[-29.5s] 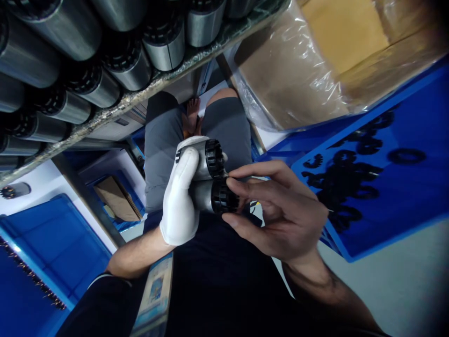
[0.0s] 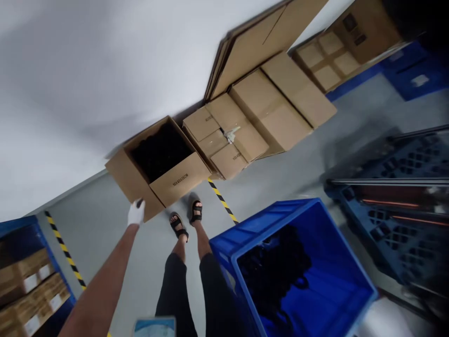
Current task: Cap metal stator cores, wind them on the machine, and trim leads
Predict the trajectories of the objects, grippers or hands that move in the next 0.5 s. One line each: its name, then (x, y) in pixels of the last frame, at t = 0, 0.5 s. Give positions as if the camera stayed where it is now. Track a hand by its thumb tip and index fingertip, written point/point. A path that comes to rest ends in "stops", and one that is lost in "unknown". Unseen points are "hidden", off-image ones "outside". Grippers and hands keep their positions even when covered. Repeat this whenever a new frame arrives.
left hand: (148, 202)/(143, 200) (182, 211)/(178, 207)

